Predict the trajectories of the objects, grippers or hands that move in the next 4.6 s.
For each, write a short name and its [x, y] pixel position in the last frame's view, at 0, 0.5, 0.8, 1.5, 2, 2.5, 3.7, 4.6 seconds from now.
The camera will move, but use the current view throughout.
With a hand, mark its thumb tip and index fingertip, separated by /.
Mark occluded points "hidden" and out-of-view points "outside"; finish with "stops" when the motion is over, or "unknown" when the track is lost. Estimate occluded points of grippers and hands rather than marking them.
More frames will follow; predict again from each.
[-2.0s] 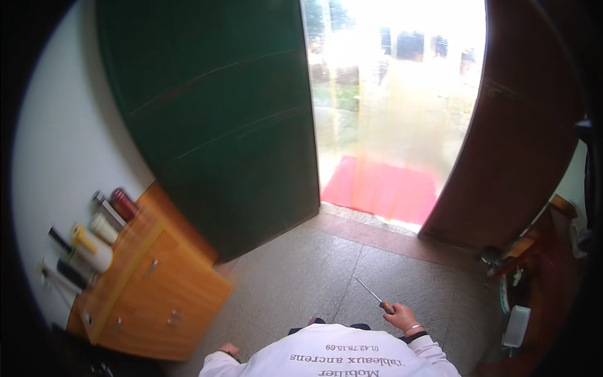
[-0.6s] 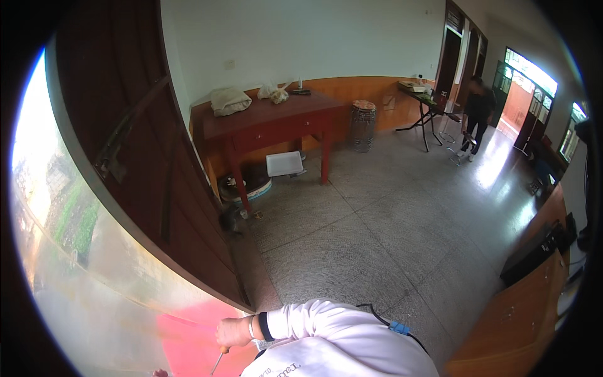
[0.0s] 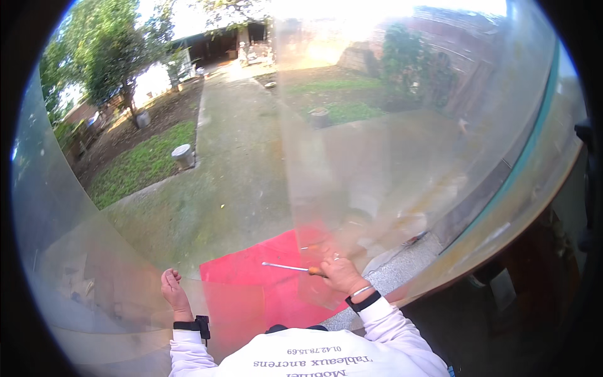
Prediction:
long screwdriver with brown handle: [297, 269] [378, 188] [364, 213] [262, 158] [272, 158] [231, 113] hidden [221, 79]
clear plastic curtain strip: [104, 273] [123, 361] outside hidden hidden hidden hidden hidden
clear plastic curtain strip: [367, 188] [359, 189] [329, 205] hidden hidden hidden hidden hidden
left hand: [168, 273]/[173, 271] [119, 310]/[120, 308] [129, 312]/[128, 314] [177, 158]/[177, 158] [198, 143]/[197, 145] [189, 153]/[188, 157] [200, 112]/[199, 114] [200, 104]/[200, 105]
right hand: [322, 274]/[326, 270] [378, 208]/[387, 202] [363, 227]/[369, 229] [269, 161]/[273, 161] [271, 161]/[275, 163] [234, 113]/[237, 114] [233, 91]/[234, 92] [224, 79]/[225, 80]

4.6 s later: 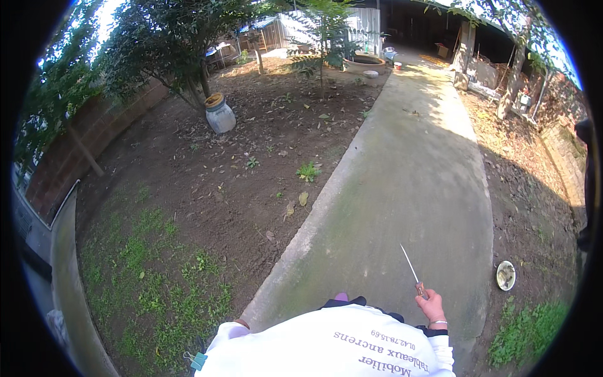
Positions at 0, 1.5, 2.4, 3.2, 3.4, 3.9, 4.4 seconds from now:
long screwdriver with brown handle: [414, 272] [449, 113] [448, 86] [447, 72] [448, 70] [449, 66] [448, 63]
left hand: [250, 329]/[250, 328] [415, 111]/[414, 112] [423, 86]/[422, 88] [424, 80]/[423, 81] [430, 72]/[429, 73] [427, 78]/[426, 79] [441, 65]/[441, 65]
right hand: [418, 298]/[420, 297] [453, 118]/[454, 119] [451, 87]/[452, 89] [450, 74]/[451, 76] [451, 72]/[452, 73] [452, 68]/[452, 69] [450, 64]/[450, 64]

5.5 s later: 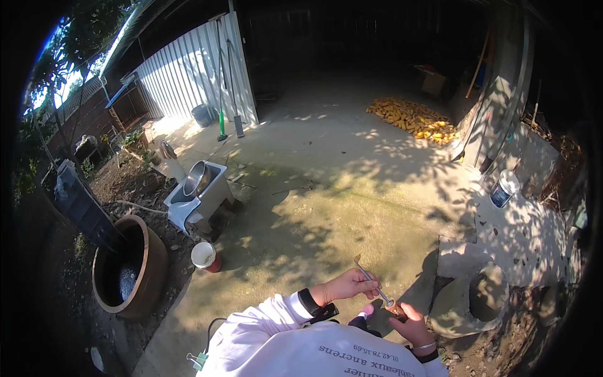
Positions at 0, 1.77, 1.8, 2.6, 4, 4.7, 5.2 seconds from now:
long screwdriver with brown handle: [379, 290] [349, 88] [348, 87] [318, 76] [292, 62] [273, 60] [273, 60]
left hand: [376, 284]/[379, 291] [322, 49]/[324, 50] [322, 46]/[323, 48] [314, 47]/[314, 48] [262, 67]/[261, 67] [257, 68]/[255, 67] [263, 64]/[262, 65]
right hand: [389, 319]/[394, 304] [354, 93]/[354, 93] [353, 91]/[353, 91] [324, 77]/[323, 78] [295, 63]/[296, 63] [278, 61]/[277, 61] [278, 60]/[277, 60]

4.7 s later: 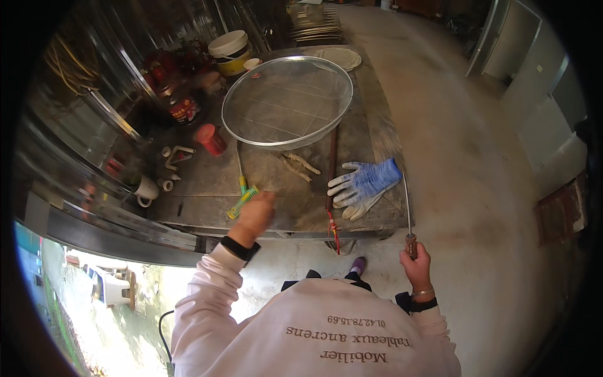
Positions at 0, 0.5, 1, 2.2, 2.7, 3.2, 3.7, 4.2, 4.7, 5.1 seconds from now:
long screwdriver with brown handle: [409, 217] [424, 199] [433, 209] outside outside hidden hidden hidden outside outside
pair of blue and grey work gloves: [364, 186] [369, 182] [374, 182] outside outside hidden hidden hidden hidden hidden
left hand: [271, 210]/[275, 195] [350, 186]/[353, 178] [362, 196]/[358, 183] outside outside outside unknown
right hand: [401, 252]/[404, 247] [423, 232]/[426, 225] [427, 239]/[430, 237] outside outside unknown

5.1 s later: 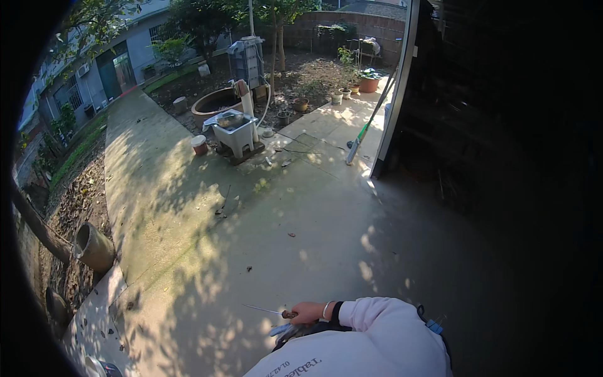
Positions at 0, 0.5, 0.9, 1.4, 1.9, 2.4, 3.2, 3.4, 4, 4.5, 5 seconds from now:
long screwdriver with brown handle: [271, 311] [333, 291] [352, 281] [331, 279] [237, 308] [223, 339] [229, 376] outside outside outside outside
pair of blue and grey work gloves: [290, 331] [336, 316] [353, 303] [332, 306] [258, 334] [244, 347] [242, 371] outside outside outside outside
left hand: [244, 346]/[240, 343] [278, 329]/[275, 326] [276, 331]/[273, 330] [283, 358]/[282, 355] outside outside [323, 358]/[325, 351] [330, 359]/[333, 354] outside outside outside
right hand: [293, 323]/[299, 321] [341, 309]/[346, 311] [359, 298]/[365, 302] [346, 294]/[350, 296] [262, 316]/[268, 315] [237, 335]/[243, 332] [231, 365]/[232, 360] [232, 374]/[231, 370] outside outside outside

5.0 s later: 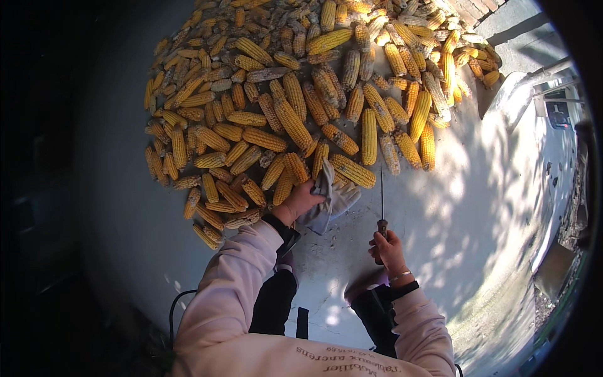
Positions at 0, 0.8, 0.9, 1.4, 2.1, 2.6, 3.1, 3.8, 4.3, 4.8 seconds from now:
long screwdriver with brown handle: [383, 209] [377, 175] [380, 172] [386, 166] [358, 148] [386, 118] [339, 86] [395, 81] [388, 81] [413, 62]
pair of blue and grey work gloves: [330, 196] [328, 163] [327, 164] [328, 171] stops
short orange corn cob: [355, 103] [355, 103] [355, 103] [355, 103] [355, 103] [367, 94] stops
left hand: [324, 199]/[324, 185] [322, 169]/[312, 148] [321, 169]/[312, 147] [317, 169]/[317, 159] [312, 163]/[314, 149] [315, 161]/[316, 149] stops
right hand: [375, 233]/[374, 234] [369, 194]/[371, 193] [373, 195]/[377, 191] [377, 193]/[384, 189] [361, 172]/[364, 165] [387, 144]/[392, 135] [346, 107]/[349, 100] [392, 103]/[397, 99] [398, 99]/[400, 94] [414, 81]/[419, 73]

